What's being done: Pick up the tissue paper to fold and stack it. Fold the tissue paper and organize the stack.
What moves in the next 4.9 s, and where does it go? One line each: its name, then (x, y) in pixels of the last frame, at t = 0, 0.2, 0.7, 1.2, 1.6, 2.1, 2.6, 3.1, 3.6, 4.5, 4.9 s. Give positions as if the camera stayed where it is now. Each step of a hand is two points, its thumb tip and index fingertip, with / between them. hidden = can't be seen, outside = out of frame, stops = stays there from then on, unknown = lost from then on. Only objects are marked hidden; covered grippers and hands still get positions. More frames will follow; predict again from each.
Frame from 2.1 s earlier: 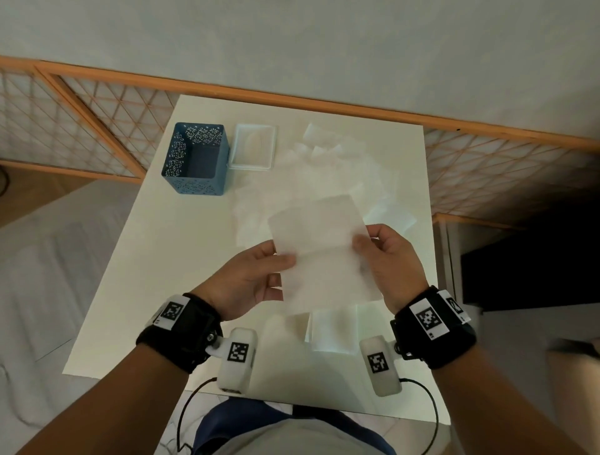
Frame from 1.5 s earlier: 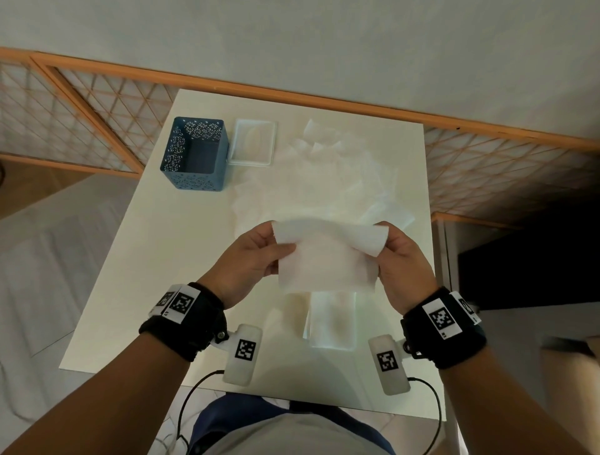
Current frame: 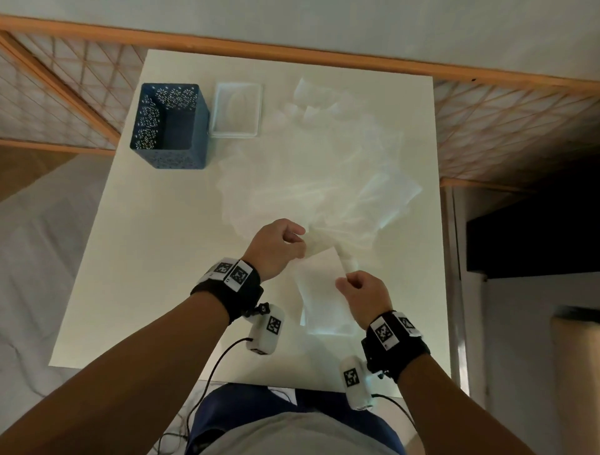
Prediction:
white tissue sheet: (323, 286) (329, 289) (327, 290) (329, 296) stops
white tissue sheet: hidden hidden hidden hidden hidden hidden (324, 174) (324, 176) (327, 168) (320, 146) (330, 135)
left hand: (301, 246)/(301, 234) (301, 218)/(299, 217) (308, 173)/(293, 185) (309, 179)/(303, 186) (316, 180)/(289, 179) (306, 183)/(306, 188) (307, 185)/(301, 170) (324, 180)/(314, 161) (328, 159)/(325, 152) (293, 108)/(292, 123) (301, 55)/(300, 61)
right hand: (339, 279)/(342, 288) (344, 281)/(350, 287) (345, 282)/(351, 293) (344, 297)/(350, 309) (344, 292)/(349, 304) (352, 273)/(365, 285) (342, 170)/(348, 180) (331, 174)/(332, 182) (338, 160)/(328, 164) (360, 167)/(364, 145) (446, 62)/(365, 101)

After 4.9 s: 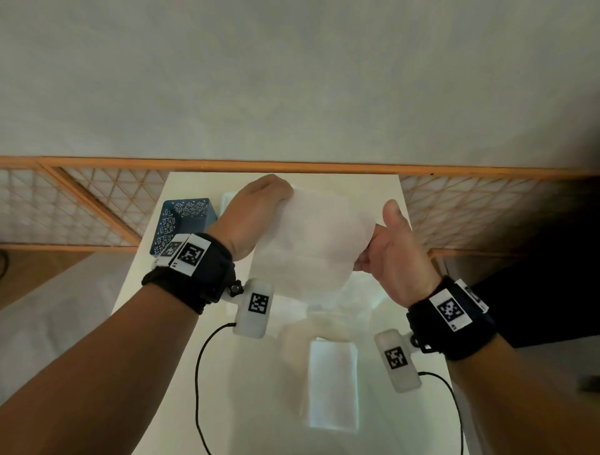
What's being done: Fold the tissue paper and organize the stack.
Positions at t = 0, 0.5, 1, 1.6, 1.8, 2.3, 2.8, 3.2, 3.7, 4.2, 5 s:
white tissue sheet: (312, 244) (321, 250) (313, 265) (300, 290) (308, 303) (319, 357) (324, 387) (332, 382) stops
left hand: (286, 192)/(285, 199) (285, 229)/(286, 236) (274, 263)/(279, 251) (263, 248)/(276, 256) (279, 268)/(278, 255) (308, 320)/(305, 323) (308, 354)/(301, 340) (322, 344)/(315, 334) (317, 335)/(307, 328) (285, 341)/(282, 337) (271, 292)/(267, 312)
right hand: (383, 198)/(336, 217) (347, 246)/(335, 247) (346, 256)/(337, 238) (362, 286)/(354, 280) (359, 279)/(349, 262) (328, 341)/(336, 345) (341, 378)/(340, 387) (352, 381)/(351, 387) (349, 355)/(358, 362) (328, 271)/(336, 262) (311, 280)/(311, 280)

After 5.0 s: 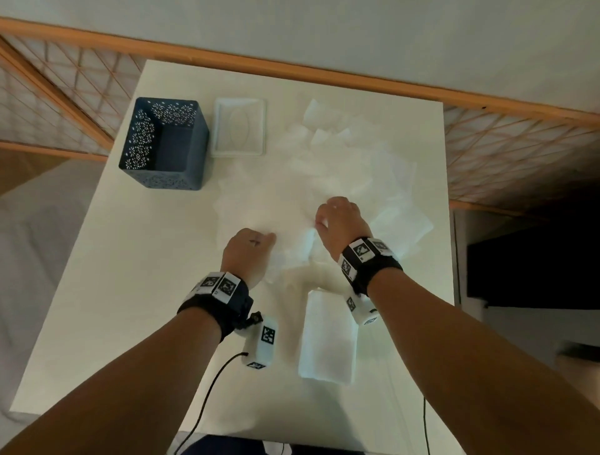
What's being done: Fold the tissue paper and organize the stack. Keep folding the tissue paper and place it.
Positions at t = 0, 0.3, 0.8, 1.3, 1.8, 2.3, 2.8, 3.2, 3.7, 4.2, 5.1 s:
white tissue sheet: (292, 230) (299, 224) (295, 225) (284, 224) (315, 225) (325, 217) (332, 214) (337, 249) (326, 249) (322, 305) (329, 336)
left hand: (272, 233)/(265, 254) (288, 218)/(282, 236) (266, 225)/(260, 239) (271, 207)/(281, 200) (264, 169)/(289, 175) (284, 213)/(279, 215) (273, 211)/(278, 204) (258, 212)/(281, 221) (294, 218)/(290, 193) (319, 277)/(326, 273) (314, 313)/(306, 306)
right hand: (320, 223)/(320, 223) (321, 228)/(322, 227) (327, 217)/(330, 203) (320, 186)/(299, 189) (342, 211)/(329, 212) (364, 215)/(349, 203) (368, 223)/(358, 204) (395, 235)/(391, 231) (395, 207)/(376, 210) (338, 293)/(352, 303) (348, 337)/(354, 349)

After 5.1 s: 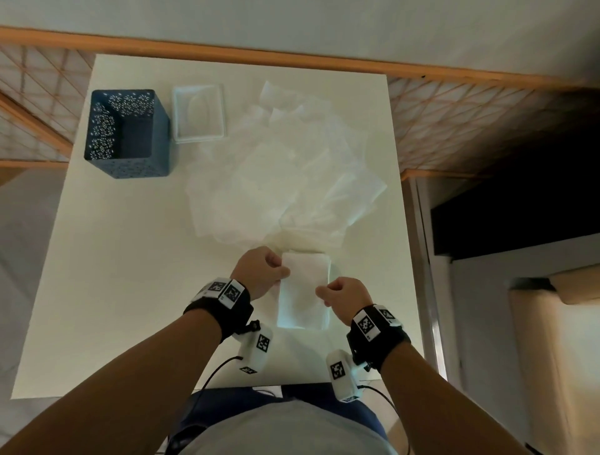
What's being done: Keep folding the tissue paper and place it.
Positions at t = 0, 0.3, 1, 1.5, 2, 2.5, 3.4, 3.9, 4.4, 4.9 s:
white tissue sheet: hidden hidden hidden (263, 199) (258, 184) (283, 178) (288, 184) (269, 193) (258, 197) (263, 195)
left hand: (288, 271)/(279, 267) (289, 269)/(280, 265) (257, 222)/(257, 225) (245, 196)/(219, 181) (246, 175)/(248, 174) (271, 209)/(274, 201) (259, 188)/(273, 214) (256, 191)/(262, 191) (251, 166)/(276, 180) (252, 189)/(263, 189)
right hand: (320, 288)/(326, 297) (319, 288)/(328, 297) (316, 232)/(321, 241) (307, 198)/(309, 201) (271, 153)/(282, 187) (289, 183)/(292, 189) (296, 181)/(295, 176) (302, 186)/(290, 162) (271, 206)/(257, 179) (291, 178)/(290, 185)

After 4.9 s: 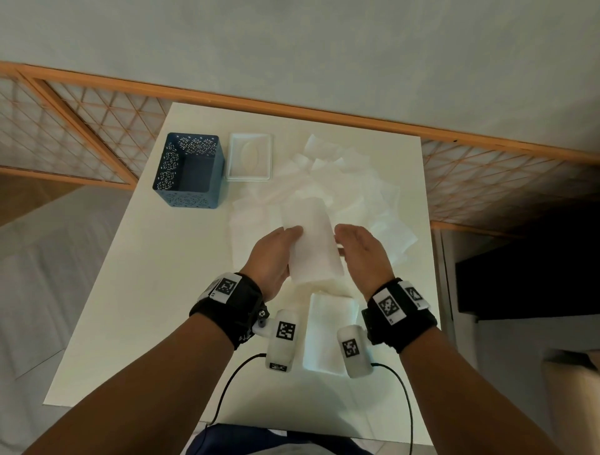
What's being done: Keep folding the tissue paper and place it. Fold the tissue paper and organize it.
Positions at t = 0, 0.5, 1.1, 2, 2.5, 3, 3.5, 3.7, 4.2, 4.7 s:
white tissue sheet: (311, 239) (317, 260) (328, 330) (331, 331) (331, 338) stops
white tissue sheet: hidden hidden hidden hidden (304, 230) (299, 226) (294, 217) (301, 209) (339, 202) (346, 223)
left hand: (298, 231)/(307, 232) (303, 244)/(302, 249) (315, 315)/(309, 317) (312, 313)/(308, 318) (295, 308)/(291, 314) (274, 301)/(272, 307) (279, 277)/(275, 282) (300, 262)/(286, 250) (321, 213)/(319, 222) (320, 185)/(323, 192)
right hand: (336, 227)/(332, 231) (334, 244)/(336, 257) (347, 322)/(349, 325) (349, 321)/(354, 327) (316, 249)/(320, 251) (300, 241)/(309, 236) (309, 224)/(314, 234) (316, 212)/(321, 221) (392, 181)/(372, 201) (394, 200)/(366, 210)

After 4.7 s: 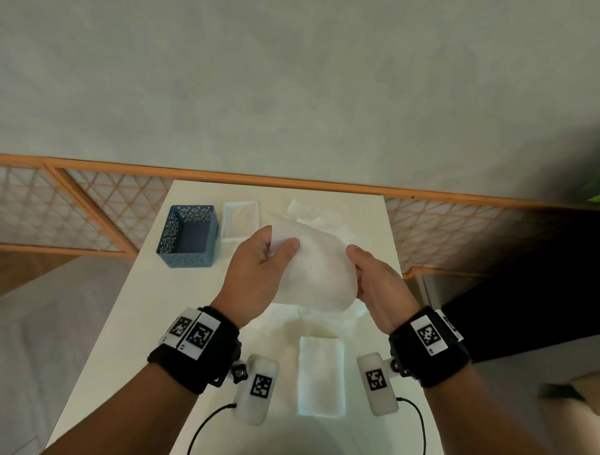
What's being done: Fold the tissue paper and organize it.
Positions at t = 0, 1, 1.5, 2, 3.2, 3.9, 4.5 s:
white tissue sheet: (314, 265) (307, 275) (322, 289) (320, 309) (317, 322) (321, 372) (318, 371)
left hand: (293, 239)/(296, 244) (274, 268)/(274, 265) (251, 241)/(275, 259) (300, 265)/(300, 268) (295, 314)/(293, 320) (303, 365)/(300, 374) (290, 353)/(288, 359)
right hand: (349, 247)/(331, 256) (346, 265)/(340, 261) (362, 270)/(357, 266) (348, 271)/(344, 272) (333, 318)/(337, 326) (337, 365)/(344, 369) (335, 329)/(345, 334)

